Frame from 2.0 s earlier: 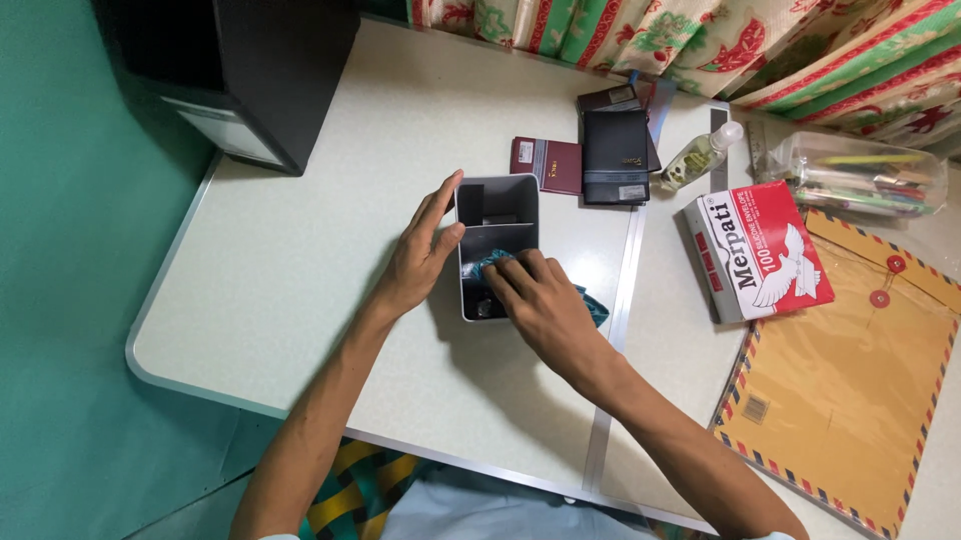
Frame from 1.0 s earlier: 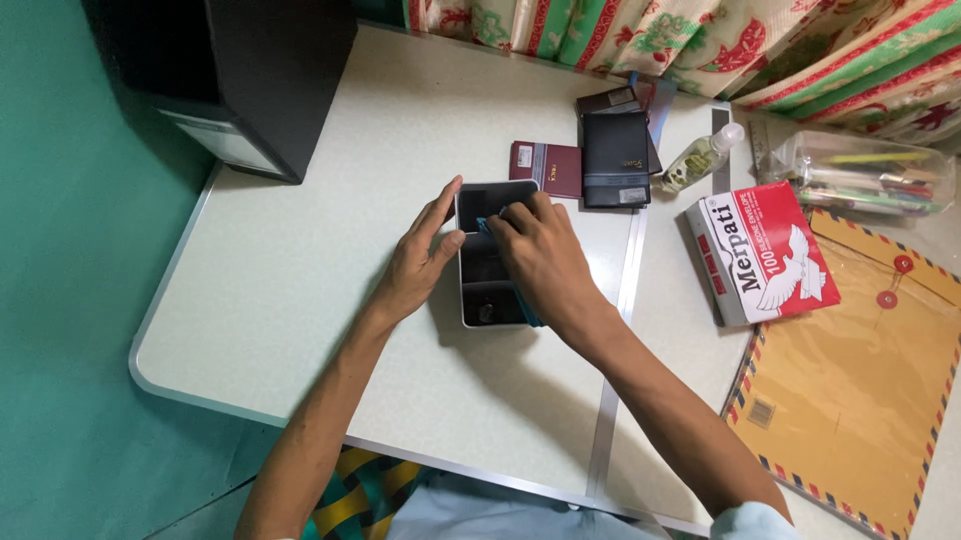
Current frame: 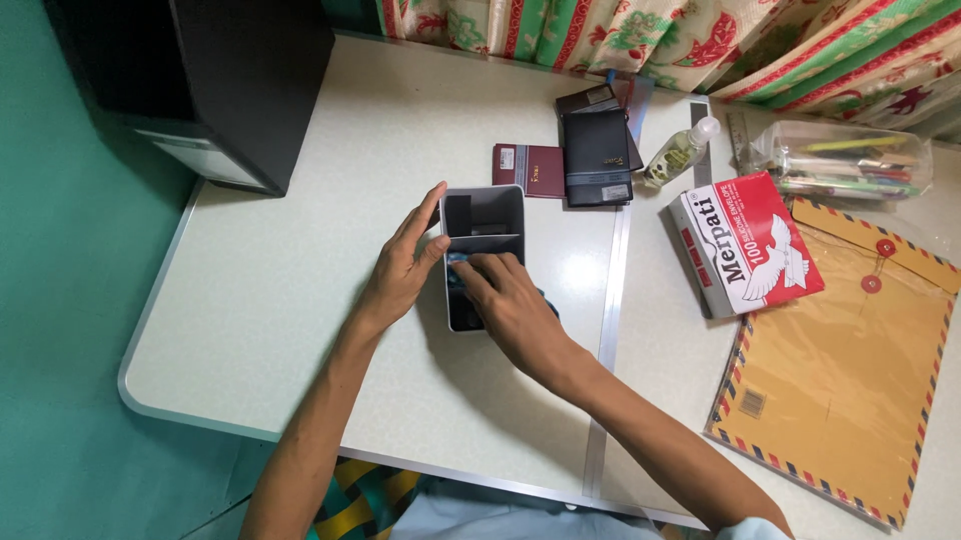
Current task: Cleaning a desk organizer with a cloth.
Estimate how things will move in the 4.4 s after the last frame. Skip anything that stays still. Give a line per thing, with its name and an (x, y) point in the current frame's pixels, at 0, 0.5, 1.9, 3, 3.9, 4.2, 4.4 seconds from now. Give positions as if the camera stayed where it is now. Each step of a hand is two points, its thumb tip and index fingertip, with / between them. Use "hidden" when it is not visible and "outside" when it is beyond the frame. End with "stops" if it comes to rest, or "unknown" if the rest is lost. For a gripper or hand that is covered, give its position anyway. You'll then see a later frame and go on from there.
teal patterned cloth: (478, 278) (478, 317) (494, 306) (528, 225) (531, 262) (527, 307) (538, 347)
right hand: (487, 300)/(458, 261) (487, 298)/(457, 259) (510, 317)/(480, 279) (540, 227)/(536, 194) (530, 207)/(512, 212) (526, 289)/(528, 262) (535, 329)/(524, 302)

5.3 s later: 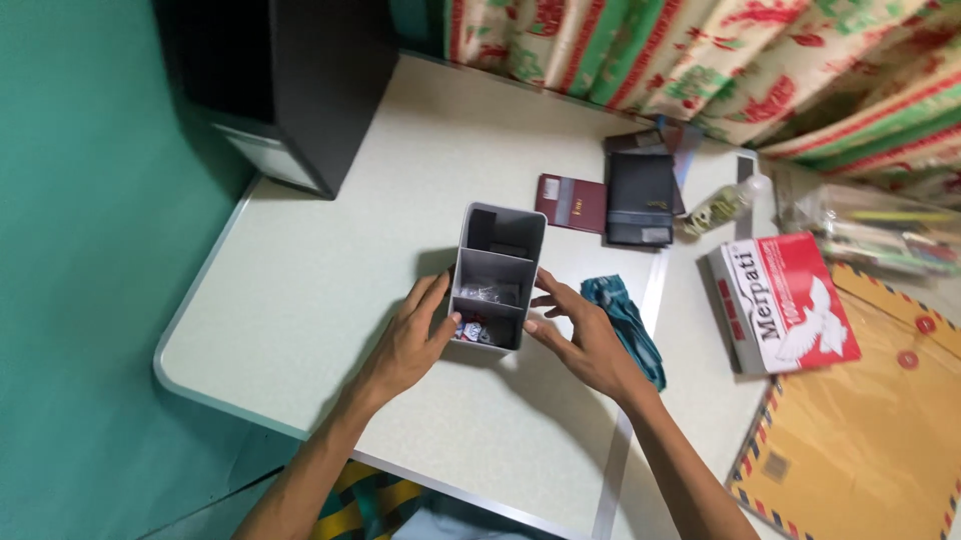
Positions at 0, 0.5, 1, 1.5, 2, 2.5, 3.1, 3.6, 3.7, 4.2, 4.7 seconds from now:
gray three-compartment desk organizer: (495, 278) (385, 249) (302, 255) (270, 250) (259, 242) (231, 219) (229, 209) (234, 209) stops
left hand: (461, 316)/(447, 273) (339, 278)/(338, 243) (258, 281)/(256, 256) (251, 311)/(224, 280) (298, 324)/(211, 286) (270, 296)/(174, 266) (239, 293)/(184, 269) (241, 296)/(184, 267) (239, 295)/(181, 266) (238, 305)/(187, 267) (245, 306)/(191, 269)
right hand: (523, 327)/(539, 265) (419, 295)/(426, 236) (336, 297)/(351, 229) (311, 315)/(312, 244) (305, 307)/(301, 242) (273, 278)/(274, 226) (272, 271)/(273, 221) (279, 269)/(278, 218) (283, 269)/(278, 220) (297, 267)/(272, 220) (294, 272)/(273, 222)

